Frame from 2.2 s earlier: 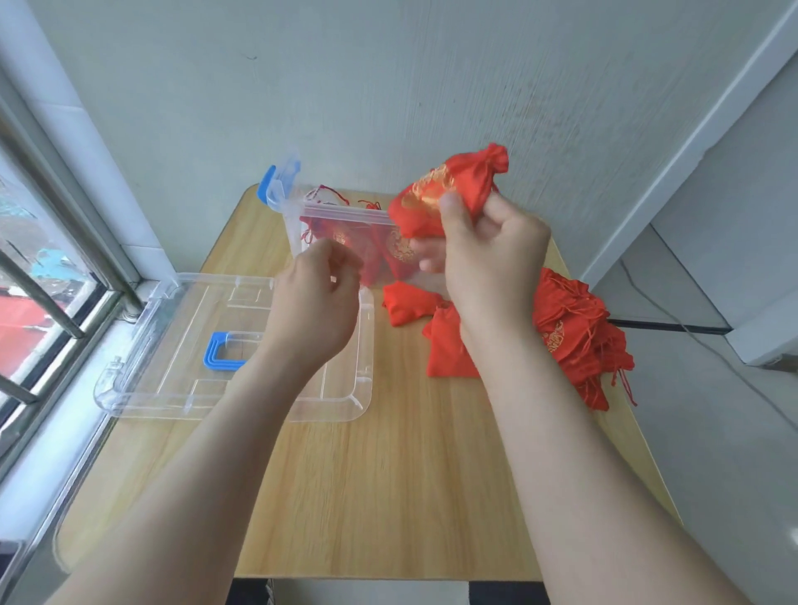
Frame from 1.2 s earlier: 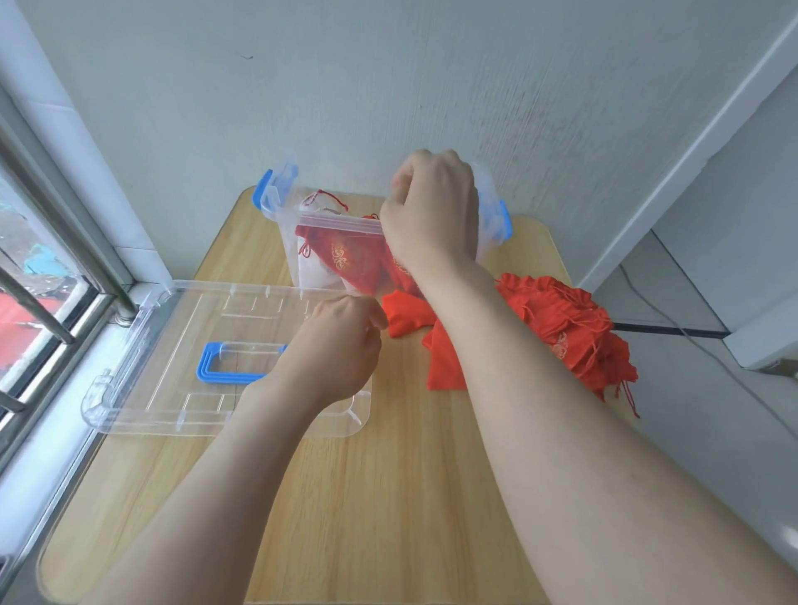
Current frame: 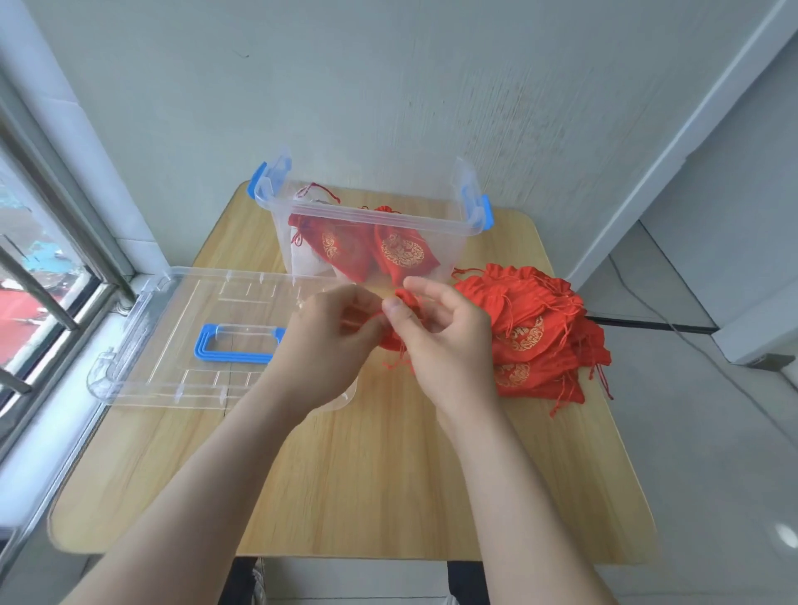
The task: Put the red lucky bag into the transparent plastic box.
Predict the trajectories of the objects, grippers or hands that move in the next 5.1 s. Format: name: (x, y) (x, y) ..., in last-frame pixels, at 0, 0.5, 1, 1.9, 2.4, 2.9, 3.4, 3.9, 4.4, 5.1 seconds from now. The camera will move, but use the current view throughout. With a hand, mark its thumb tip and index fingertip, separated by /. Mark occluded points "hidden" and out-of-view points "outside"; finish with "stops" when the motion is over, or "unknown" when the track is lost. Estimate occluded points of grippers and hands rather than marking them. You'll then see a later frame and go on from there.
small plain red drawstring pouch: (394, 322) (377, 322) (367, 308) (386, 311) (397, 307) (407, 311) (411, 308) (389, 344) (391, 343) (385, 328)
left hand: (386, 314)/(390, 318) (355, 307)/(388, 299) (351, 285)/(367, 293) (373, 285)/(393, 293) (388, 272)/(396, 281) (381, 274)/(388, 284) (365, 286)/(386, 278) (384, 290)/(409, 308) (400, 291)/(394, 317) (376, 289)/(377, 307)
right hand: (392, 304)/(406, 284) (398, 299)/(389, 285) (399, 292)/(395, 266) (403, 278)/(391, 286) (415, 269)/(402, 280) (448, 285)/(434, 276) (441, 296)/(439, 287) (409, 302)/(393, 299) (412, 292)/(395, 291) (430, 277)/(406, 293)

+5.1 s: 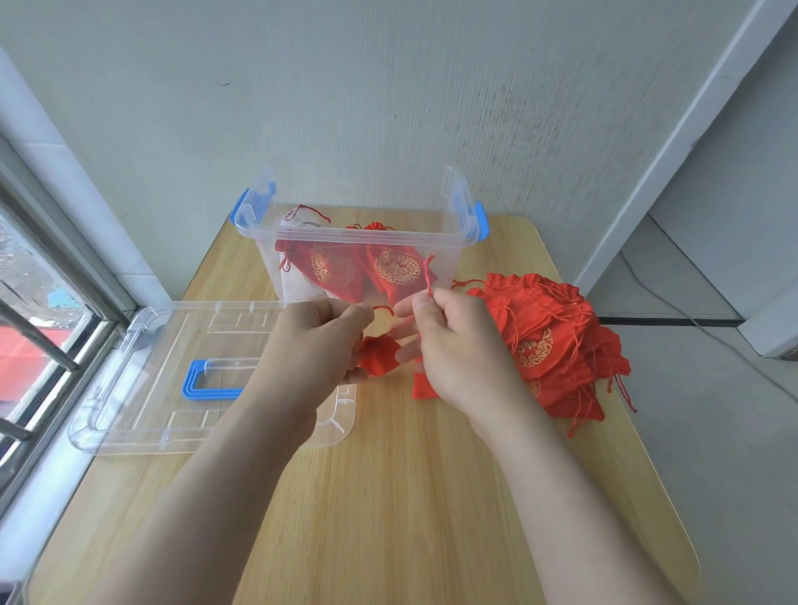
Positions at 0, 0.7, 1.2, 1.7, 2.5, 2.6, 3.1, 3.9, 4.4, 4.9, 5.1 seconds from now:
small plain red drawstring pouch: (378, 354) (381, 366) (394, 369) (387, 372) (388, 363) (387, 362) (402, 350) (396, 355) (400, 354) (399, 356) (392, 365)
left hand: (366, 312)/(369, 331) (370, 334)/(370, 356) (394, 336)/(399, 359) (392, 322)/(394, 345) (382, 331)/(391, 336) (379, 331)/(379, 313) (385, 322)/(379, 317) (356, 295)/(375, 325) (385, 288)/(382, 334) (392, 307)/(386, 331) (390, 312)/(382, 329)
right hand: (423, 295)/(398, 315) (415, 301)/(393, 327) (400, 298)/(376, 311) (396, 330)/(394, 303) (393, 326)/(380, 330) (395, 326)/(386, 327) (397, 314)/(389, 327) (394, 306)/(386, 321) (402, 305)/(394, 323) (391, 321)/(396, 327) (392, 322)/(397, 328)

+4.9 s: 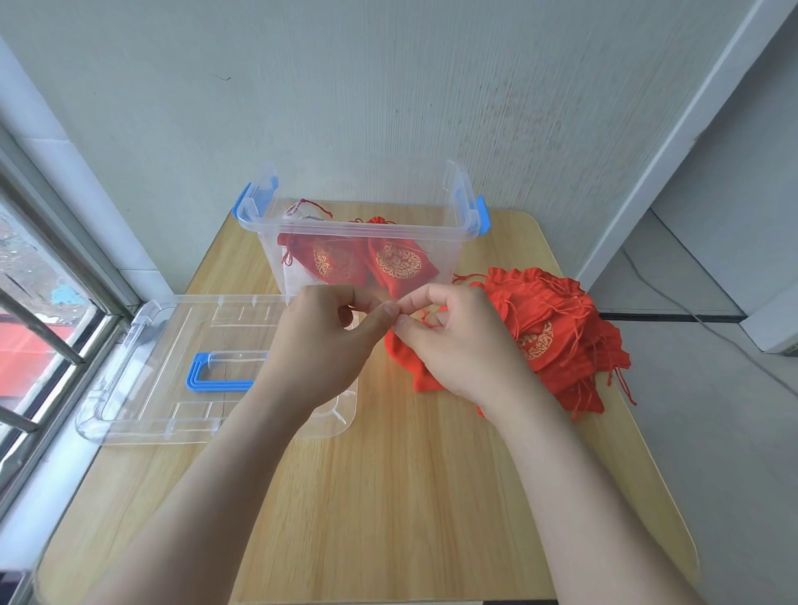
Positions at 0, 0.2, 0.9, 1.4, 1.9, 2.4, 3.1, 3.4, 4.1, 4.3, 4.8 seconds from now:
small plain red drawstring pouch: (400, 348) (393, 357) (398, 353) (391, 331) (383, 334) (373, 343) (385, 369) (387, 374) (385, 359) (373, 362) (370, 363)
left hand: (394, 299)/(388, 323) (392, 305)/(383, 322) (383, 305)/(384, 325) (376, 297)/(375, 316) (368, 281)/(375, 310) (379, 277)/(379, 307) (395, 302)/(372, 314) (399, 300)/(388, 318) (384, 313)/(387, 314) (375, 316)/(381, 319) (384, 312)/(392, 327)
right hand: (392, 314)/(397, 320) (393, 315)/(399, 321) (427, 322)/(403, 328) (407, 303)/(405, 316) (409, 305)/(401, 317) (391, 322)/(388, 330) (396, 311)/(384, 314) (398, 313)/(393, 333) (400, 307)/(398, 323) (410, 302)/(403, 318) (422, 308)/(405, 311)

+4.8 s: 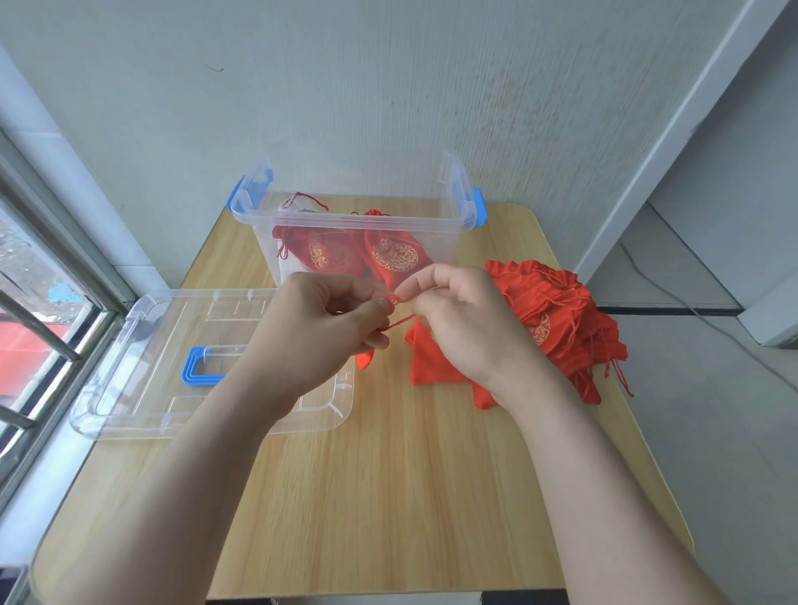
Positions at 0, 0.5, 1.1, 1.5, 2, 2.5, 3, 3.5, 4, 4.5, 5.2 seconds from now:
small plain red drawstring pouch: (365, 355) (359, 332) (384, 369) (367, 361) (374, 365) (384, 364) (364, 377) (364, 378) (373, 360) (379, 347) (394, 338)
left hand: (380, 304)/(387, 319) (396, 333)/(404, 351) (401, 327)/(410, 342) (384, 306)/(387, 328) (380, 309)/(392, 334) (381, 300)/(386, 329) (378, 316)/(387, 334) (378, 314)/(383, 333) (378, 315)/(365, 294) (380, 321)/(373, 302) (390, 303)/(394, 303)
right hand: (418, 300)/(401, 303) (405, 289)/(393, 287) (422, 278)/(419, 276) (401, 299)/(398, 299) (400, 312)/(399, 314) (401, 320)/(404, 314) (383, 329)/(383, 309) (380, 322)/(381, 307) (393, 316)/(371, 314) (402, 312)/(396, 316) (402, 306)/(400, 306)

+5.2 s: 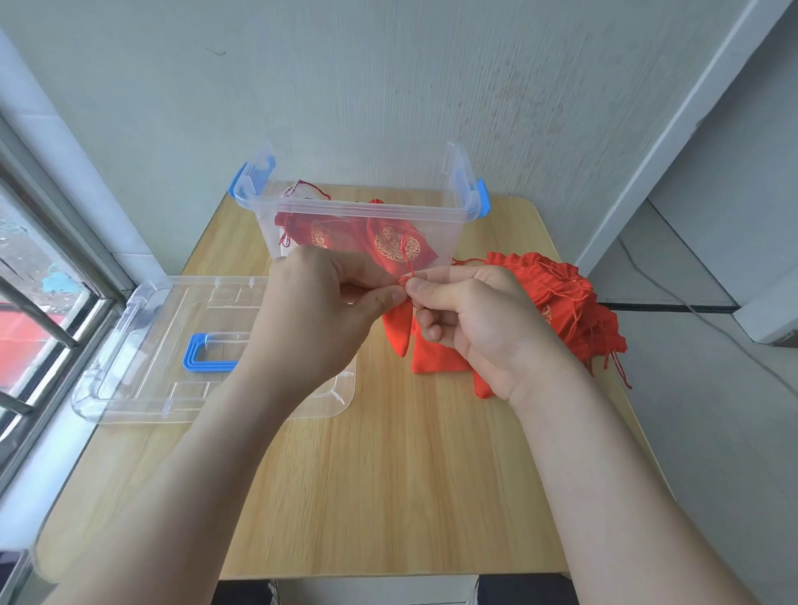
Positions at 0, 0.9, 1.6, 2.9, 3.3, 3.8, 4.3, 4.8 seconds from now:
small plain red drawstring pouch: (398, 326) (374, 332) (375, 348) (399, 308) (390, 282) (419, 147) (408, 186) (397, 229)
left hand: (394, 290)/(398, 291) (357, 269)/(342, 319) (381, 269)/(365, 292) (404, 313)/(405, 318) (347, 260)/(354, 264) (384, 330)/(394, 319) (389, 341)/(399, 330) (378, 340)/(415, 338)
right hand: (406, 294)/(404, 294) (392, 294)/(389, 300) (385, 313)/(380, 309) (421, 287)/(419, 293) (403, 260)/(407, 277) (422, 168)/(421, 158) (409, 229)/(392, 226) (430, 317)/(447, 283)

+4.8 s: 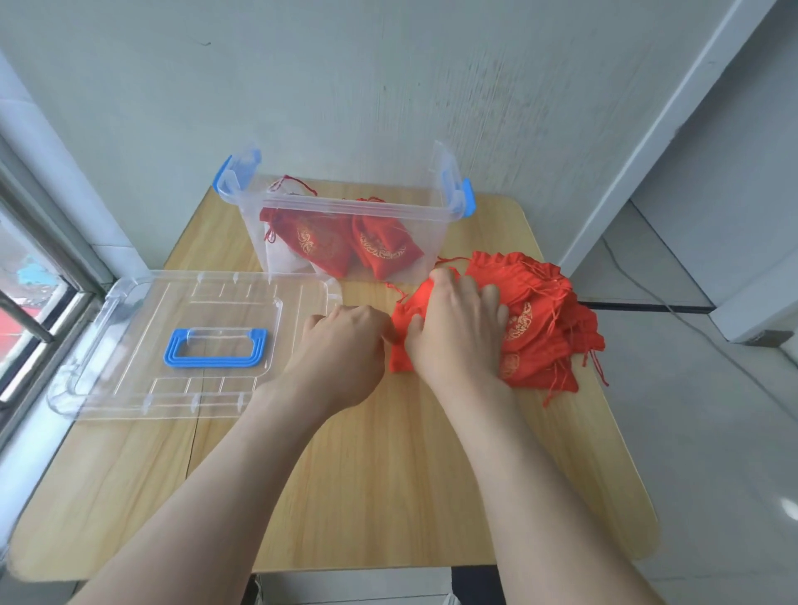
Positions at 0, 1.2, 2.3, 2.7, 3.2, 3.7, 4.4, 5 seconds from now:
small plain red drawstring pouch: (413, 309) (384, 302) (357, 306) (355, 312) (356, 311) (360, 313) stops
left hand: (362, 337)/(399, 336) (367, 286)/(381, 235) (317, 251)/(328, 268) (317, 252)/(328, 247) (297, 267)/(302, 267) (300, 248)/(325, 242) (303, 251)/(309, 248) (288, 241)/(304, 238)
right hand: (415, 314)/(432, 282) (382, 297)/(381, 293) (364, 285)/(377, 300) (383, 282)/(401, 318) (398, 262)/(391, 292) (416, 245)/(413, 298) (406, 273)/(389, 325) (423, 270)/(412, 266)

